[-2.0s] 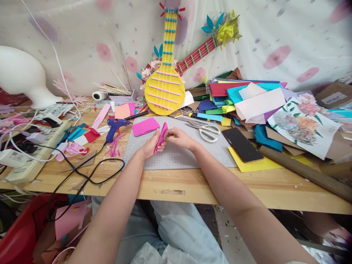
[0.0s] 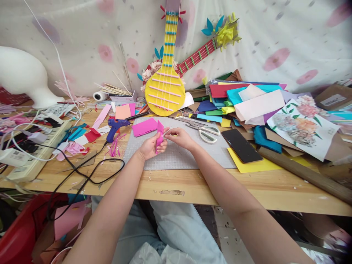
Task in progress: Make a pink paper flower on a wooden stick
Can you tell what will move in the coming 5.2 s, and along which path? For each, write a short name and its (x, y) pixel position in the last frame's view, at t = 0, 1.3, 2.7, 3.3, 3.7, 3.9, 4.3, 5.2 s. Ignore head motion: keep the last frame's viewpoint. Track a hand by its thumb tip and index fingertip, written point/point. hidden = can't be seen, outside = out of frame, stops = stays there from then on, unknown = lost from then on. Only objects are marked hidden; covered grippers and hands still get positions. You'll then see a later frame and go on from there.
left hand: (162, 132)/(170, 130) (163, 134)/(160, 137) (165, 137)/(161, 139) (165, 136)/(161, 138) (165, 136)/(161, 138) (165, 136)/(161, 138) (166, 136)/(161, 138) (166, 134)/(163, 136)

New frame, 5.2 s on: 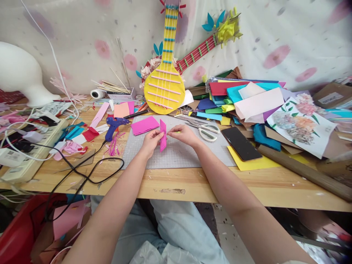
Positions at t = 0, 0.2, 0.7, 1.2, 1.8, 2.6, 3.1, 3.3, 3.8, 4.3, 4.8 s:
small spool of gold wire: hidden hidden hidden hidden hidden (172, 134) (175, 132) (176, 131) stops
left hand: (166, 133)/(163, 134) (166, 132)/(163, 134) (165, 132)/(164, 134) (165, 133)/(164, 133) (166, 133)/(162, 133) (166, 131)/(163, 133) (159, 130)/(159, 132) (159, 130)/(160, 132) (163, 129)/(162, 133) stops

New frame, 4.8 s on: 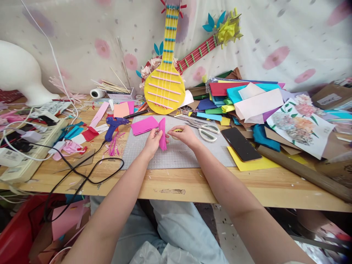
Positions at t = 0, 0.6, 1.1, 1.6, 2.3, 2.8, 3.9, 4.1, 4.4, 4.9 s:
small spool of gold wire: (178, 131) (177, 131) (176, 132) (175, 132) (172, 133) (171, 135) (170, 131) stops
right hand: (168, 133)/(168, 134) (167, 132)/(168, 133) (166, 133)/(167, 133) (166, 134)/(167, 135) (165, 134)/(163, 133) (164, 133)/(163, 133) (166, 132)/(167, 130) (166, 132)/(168, 129) (221, 133)/(218, 131) unknown

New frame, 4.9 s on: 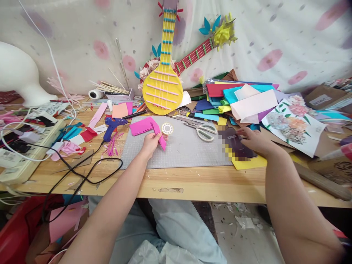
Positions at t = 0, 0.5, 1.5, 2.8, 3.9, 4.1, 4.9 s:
small spool of gold wire: (167, 129) (168, 131) (176, 132) hidden hidden hidden hidden

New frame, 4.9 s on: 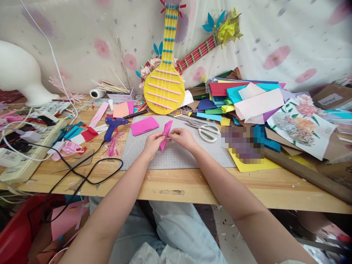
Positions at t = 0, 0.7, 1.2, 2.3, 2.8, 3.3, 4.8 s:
pleated pink paper: (166, 136) (164, 134) (164, 134) (159, 133) (161, 130) (159, 128) (152, 131)
white-handled scissors: (205, 131) (205, 131) (205, 131) (205, 131) (204, 131) (192, 136) (195, 132)
left hand: (169, 135)/(169, 134) (166, 131)/(166, 132) (167, 130)/(167, 132) (161, 131)/(158, 133) (165, 130)/(160, 131) (163, 129)/(159, 131) (153, 129)/(155, 128)
right hand: (169, 135)/(169, 138) (167, 134)/(167, 137) (168, 134)/(166, 136) (170, 136)/(169, 131) (207, 135)/(207, 132) (186, 142)/(191, 135) (158, 143)/(162, 132)

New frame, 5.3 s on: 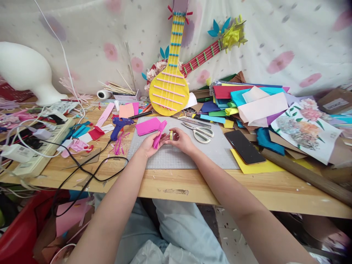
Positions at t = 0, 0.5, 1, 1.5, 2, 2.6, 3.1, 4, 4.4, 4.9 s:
pleated pink paper: (159, 134) (160, 133) (162, 133) (165, 134) (166, 135) (167, 136) (165, 135) (169, 133) stops
small spool of gold wire: (172, 136) (204, 113) (201, 111) stops
left hand: (161, 133)/(164, 132) (161, 132)/(160, 132) (163, 132)/(163, 131) (166, 133)/(163, 130) (167, 134)/(166, 132) (167, 133)/(167, 135) (167, 132)/(163, 132) (171, 132)/(168, 131) (163, 134)/(166, 121) (164, 134)/(164, 123)
right hand: (164, 142)/(169, 131) (194, 119)/(204, 109) (174, 128)/(175, 129) (167, 134)/(168, 137) (166, 134)/(170, 138) (168, 133)/(171, 136) (169, 134)/(168, 129) (173, 133)/(170, 133) (170, 136)/(167, 135) (171, 136)/(168, 136)

